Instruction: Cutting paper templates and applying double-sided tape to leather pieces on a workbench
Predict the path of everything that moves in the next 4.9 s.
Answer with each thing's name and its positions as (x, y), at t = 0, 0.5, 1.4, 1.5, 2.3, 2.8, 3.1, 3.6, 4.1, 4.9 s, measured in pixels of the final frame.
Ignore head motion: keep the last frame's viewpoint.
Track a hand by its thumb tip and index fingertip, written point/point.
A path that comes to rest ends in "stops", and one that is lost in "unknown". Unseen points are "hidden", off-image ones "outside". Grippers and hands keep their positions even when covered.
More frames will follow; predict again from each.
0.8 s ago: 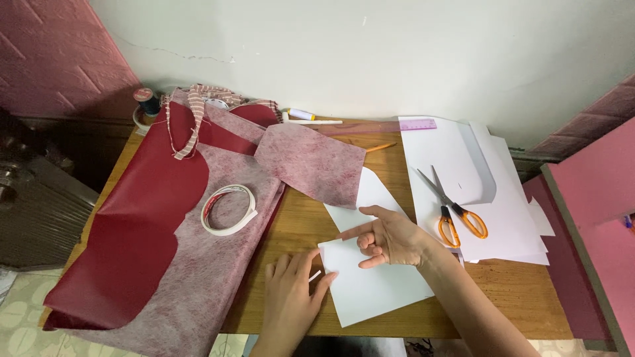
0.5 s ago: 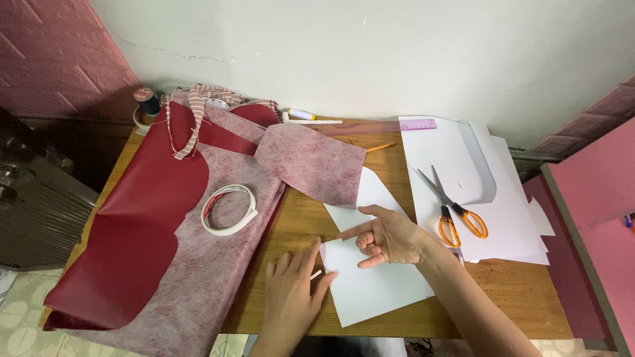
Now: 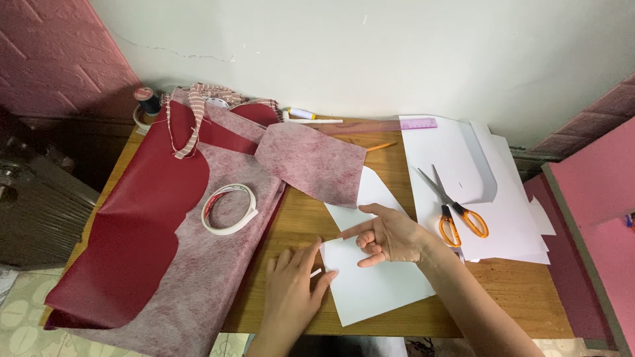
short strip of white double-sided tape: (316, 273) (317, 273) hidden hidden (315, 273) (340, 295) (354, 318) (352, 316) (375, 223) (353, 232)
left hand: (334, 271)/(319, 241) (334, 272)/(327, 246) (331, 275)/(319, 254) (323, 279)/(321, 252) (332, 277)/(324, 247) (299, 288)/(333, 242) (338, 336)/(349, 268) (338, 308)/(340, 262) (353, 293)/(350, 270) (354, 277)/(349, 257)
right hand: (359, 209)/(342, 238) (360, 210)/(343, 238) (344, 259)/(335, 236) (325, 274)/(324, 242) (343, 263)/(356, 233) (393, 287)/(382, 279) (369, 324)/(365, 314) (364, 324)/(364, 323) (411, 214)/(389, 227) (385, 210)/(365, 231)

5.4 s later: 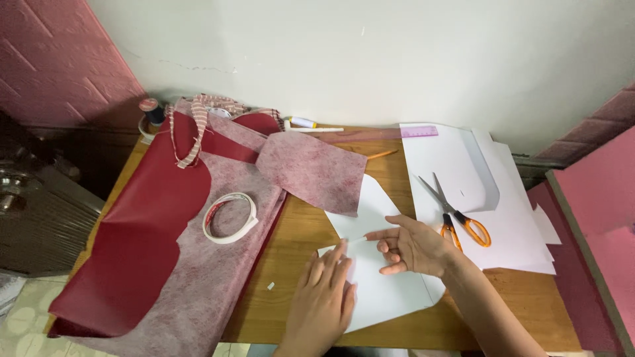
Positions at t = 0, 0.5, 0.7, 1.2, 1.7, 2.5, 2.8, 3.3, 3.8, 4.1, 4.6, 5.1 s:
left hand: (355, 286)/(352, 261) (354, 285)/(353, 258) (353, 286)/(354, 259) (351, 292)/(349, 260) (353, 290)/(350, 262) (353, 283)/(353, 254) (358, 280)/(353, 253) (357, 280)/(353, 252) (357, 280)/(347, 242) (358, 280)/(349, 240) (359, 278)/(351, 241) (359, 278)/(355, 243)
right hand: (386, 218)/(367, 240) (389, 221)/(367, 240) (392, 229)/(370, 237) (350, 273)/(348, 238) (346, 270)/(356, 235) (353, 265)/(362, 241) (369, 252)/(368, 243) (365, 246)/(365, 243) (360, 241)/(363, 246) stops

